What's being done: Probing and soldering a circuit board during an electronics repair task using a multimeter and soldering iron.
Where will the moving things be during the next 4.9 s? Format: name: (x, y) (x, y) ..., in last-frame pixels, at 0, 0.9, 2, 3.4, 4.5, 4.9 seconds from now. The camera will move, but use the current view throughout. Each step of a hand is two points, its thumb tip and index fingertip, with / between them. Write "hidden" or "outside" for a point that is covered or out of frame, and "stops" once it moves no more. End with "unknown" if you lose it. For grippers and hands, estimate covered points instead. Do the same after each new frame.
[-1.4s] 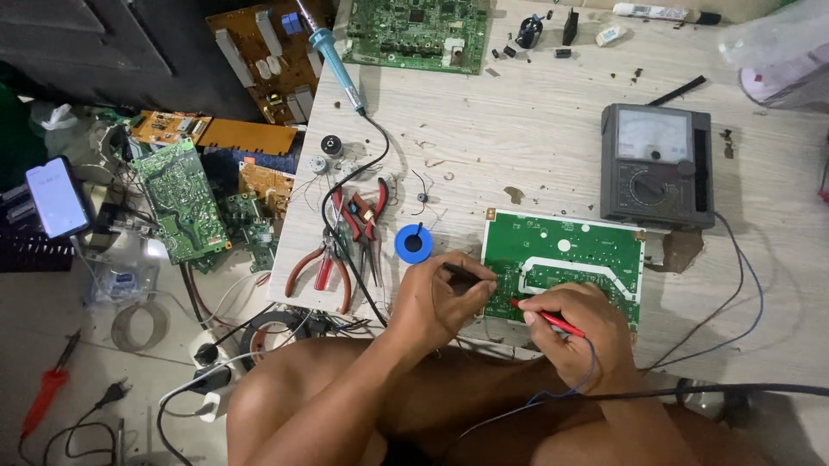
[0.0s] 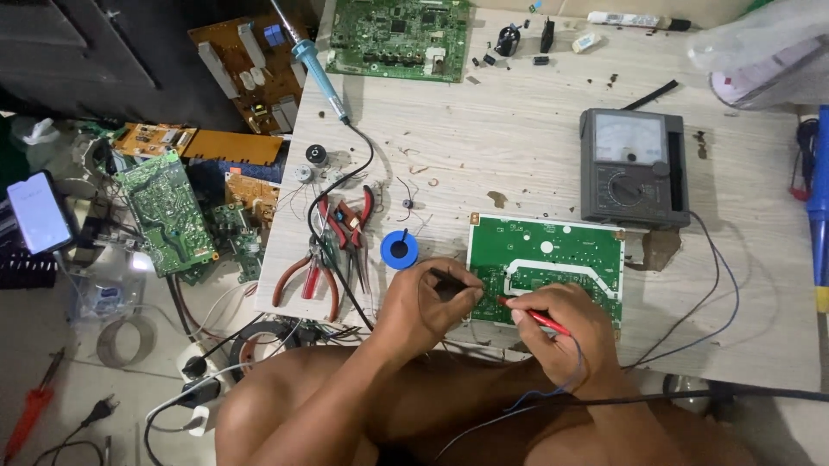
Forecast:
red multimeter probe: (539, 317) (602, 287) (594, 288) (557, 280) stops
right hand: (518, 316)/(516, 306) (583, 281)/(582, 271) (574, 283)/(580, 271) (538, 283)/(541, 266) stops

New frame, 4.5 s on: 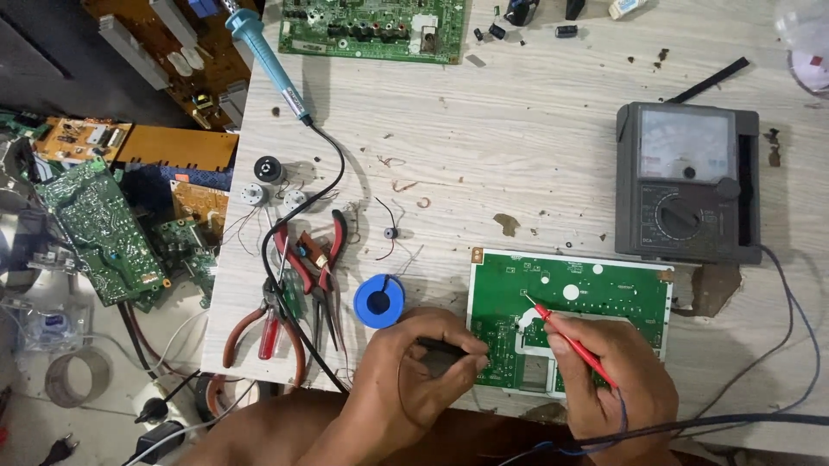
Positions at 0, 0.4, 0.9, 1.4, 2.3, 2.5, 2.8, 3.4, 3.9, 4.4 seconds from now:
green circuit board with white markings: (567, 325) (567, 325) (565, 343) (578, 352) outside (571, 430) (583, 346) (598, 365) (602, 372) (602, 375)
red multimeter probe: (578, 347) (578, 345) (742, 385) (765, 465) outside outside (780, 412) (789, 396) (790, 401) (791, 407)
black multimeter probe: (446, 347) (444, 346) (427, 353) (412, 369) (377, 460) (366, 449) (374, 432) (388, 403) (379, 415) (380, 417)
left hand: (476, 368)/(474, 358) (475, 367)/(474, 356) (455, 357)/(469, 351) (435, 384)/(454, 333) outside/(450, 420) outside/(425, 394) (446, 451)/(409, 361) (459, 390)/(446, 325) (464, 411)/(452, 340) (465, 417)/(457, 349)
right hand: (553, 347)/(556, 325) (554, 343)/(559, 324) (701, 366)/(708, 342) (687, 451)/(721, 421) outside outside (698, 410)/(745, 388) (727, 452)/(772, 382) (788, 420)/(741, 370) outside/(726, 430)

